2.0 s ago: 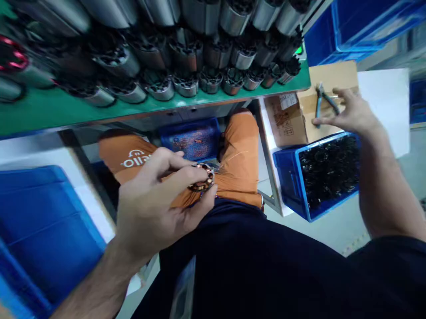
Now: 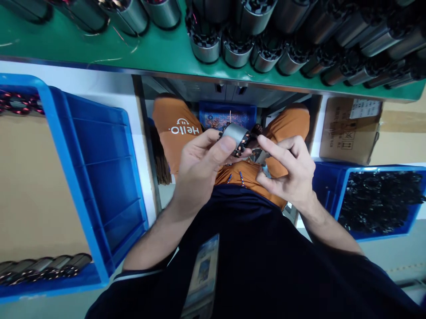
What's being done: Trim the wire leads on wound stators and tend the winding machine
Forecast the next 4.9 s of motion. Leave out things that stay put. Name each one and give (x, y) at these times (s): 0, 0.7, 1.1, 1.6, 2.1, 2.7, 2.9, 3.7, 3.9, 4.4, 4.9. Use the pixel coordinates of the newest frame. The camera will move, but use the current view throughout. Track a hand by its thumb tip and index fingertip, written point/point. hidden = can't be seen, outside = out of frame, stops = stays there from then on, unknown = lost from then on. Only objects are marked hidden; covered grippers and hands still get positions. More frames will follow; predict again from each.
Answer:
teal-handled wire cutters: (264, 165) (263, 157) (255, 148) (238, 154) (227, 158) (248, 166) (246, 167) (249, 159) (252, 160) (257, 145) (248, 153)
copper-wound stator: (235, 139) (244, 137) (224, 134) (63, 267) (79, 265) (79, 265) (79, 265) hidden hidden hidden hidden
copper-wound stator: (28, 9) (28, 9) (28, 9) (28, 9) (28, 9) outside outside (202, 148) (204, 150) (202, 133) (214, 130)
left hand: (239, 138)/(234, 147) (251, 130)/(244, 145) (228, 126)/(229, 139) (63, 265)/(56, 271) (63, 264)/(23, 291) outside outside (228, 152)/(214, 152) (234, 157)/(220, 155) (221, 148)/(208, 139) (229, 128)/(222, 141)
right hand: (259, 169)/(257, 139) (257, 160)/(259, 130) (254, 159)/(247, 129) unknown

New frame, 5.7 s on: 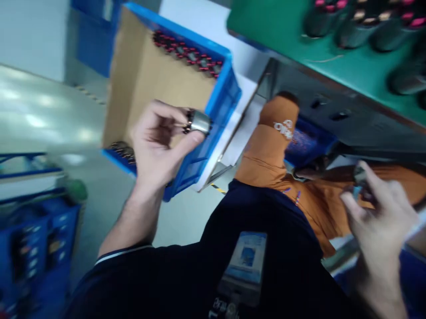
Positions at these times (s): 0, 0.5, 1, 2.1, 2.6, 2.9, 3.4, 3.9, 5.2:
teal-handled wire cutters: (359, 184) hidden hidden (376, 203) (385, 208) (387, 209) (378, 191) (389, 194) (329, 171)
copper-wound stator: (196, 122) (152, 180) (152, 183) hidden hidden hidden hidden hidden hidden
red-wound stator: (324, 16) (324, 16) (324, 16) (363, 147) (354, 175) (353, 179) (378, 162) (396, 167) hidden
left hand: (209, 140)/(190, 123) (167, 183)/(171, 173) (167, 176)/(173, 157) (396, 171)/(397, 162) (388, 197)/(388, 188) (391, 201)/(385, 197) outside/(374, 170) outside/(398, 174) unknown

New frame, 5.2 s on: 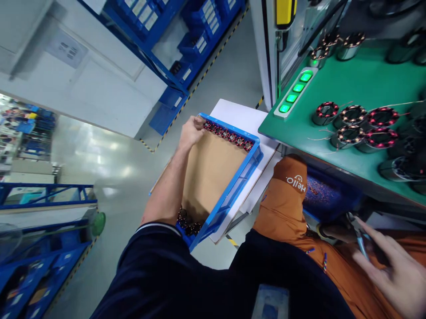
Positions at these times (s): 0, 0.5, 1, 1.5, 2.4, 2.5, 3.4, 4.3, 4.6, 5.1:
teal-handled wire cutters: (359, 236) (368, 238) (413, 277) outside (416, 279) (421, 279) (418, 270) (362, 241) (349, 236) (378, 264)
red-wound stator: (326, 113) (321, 115) (368, 206) (385, 250) (411, 243) (419, 246) (405, 236) (199, 132) stops
copper-wound stator: (348, 136) (348, 136) (348, 136) (348, 136) (348, 136) (348, 136) (348, 136) (348, 136) (348, 136) (355, 157)
right hand: (356, 252)/(356, 219) (379, 237)/(335, 213) (388, 286)/(387, 240) (410, 302)/(414, 250) (399, 282)/(412, 244) (398, 280)/(411, 244) (392, 268)/(402, 235) (354, 254)/(356, 223) (346, 246)/(342, 217) (372, 275)/(367, 236)

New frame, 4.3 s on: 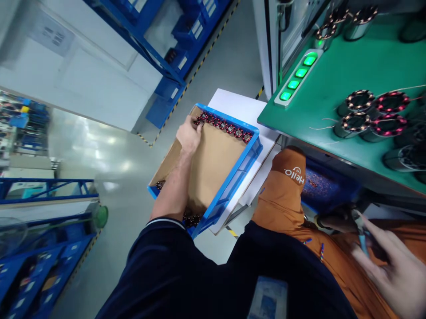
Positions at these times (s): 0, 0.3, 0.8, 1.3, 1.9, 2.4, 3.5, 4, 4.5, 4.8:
teal-handled wire cutters: (361, 232) (349, 227) (376, 254) outside (423, 278) (407, 265) (404, 246) (371, 236) (345, 229) (356, 232)
copper-wound stator: (351, 125) (351, 125) (360, 146) (400, 244) (396, 247) (418, 234) (283, 190) (188, 208) (188, 208) hidden
left hand: (201, 126)/(196, 121) (257, 117)/(248, 99) (383, 165)/(374, 162) outside outside outside/(399, 234) (285, 198)/(274, 191) (190, 212)/(194, 203) (195, 213)/(206, 196) (301, 148)/(304, 115)
right hand: (352, 245)/(356, 215) (345, 237)/(343, 209) (369, 265)/(366, 228) (408, 288)/(415, 241) (399, 284)/(394, 239) (392, 263)/(406, 231) (381, 251)/(389, 221) unknown

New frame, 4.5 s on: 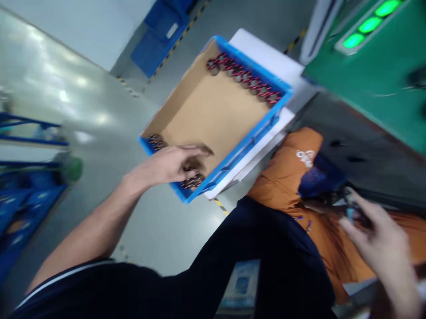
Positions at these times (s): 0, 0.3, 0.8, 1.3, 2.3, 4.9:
teal-handled wire cutters: (351, 206) (362, 210) (392, 234) outside outside hidden
copper-wound stator: (415, 78) (415, 78) outside (410, 201) (422, 220) (183, 155)
left hand: (199, 171)/(213, 155) (375, 103)/(400, 55) outside outside outside (184, 161)/(191, 156)
right hand: (338, 216)/(345, 192) (354, 217)/(359, 192) (379, 237)/(386, 214) (414, 246)/outside (403, 251)/(419, 218) unknown

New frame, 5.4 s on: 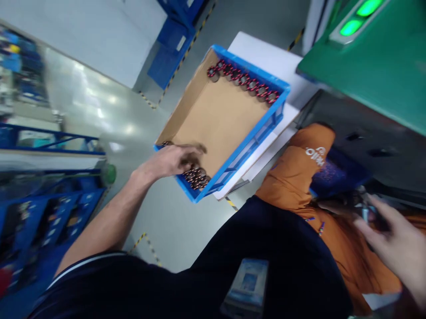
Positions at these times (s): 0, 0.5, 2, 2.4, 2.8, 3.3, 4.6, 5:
teal-handled wire cutters: hidden (418, 219) outside outside outside outside (391, 210) (373, 204)
red-wound stator: hidden outside outside outside outside outside (215, 85) (219, 71)
left hand: (191, 166)/(203, 156) outside outside outside outside outside (220, 84)/(217, 84) (237, 71)/(221, 54)

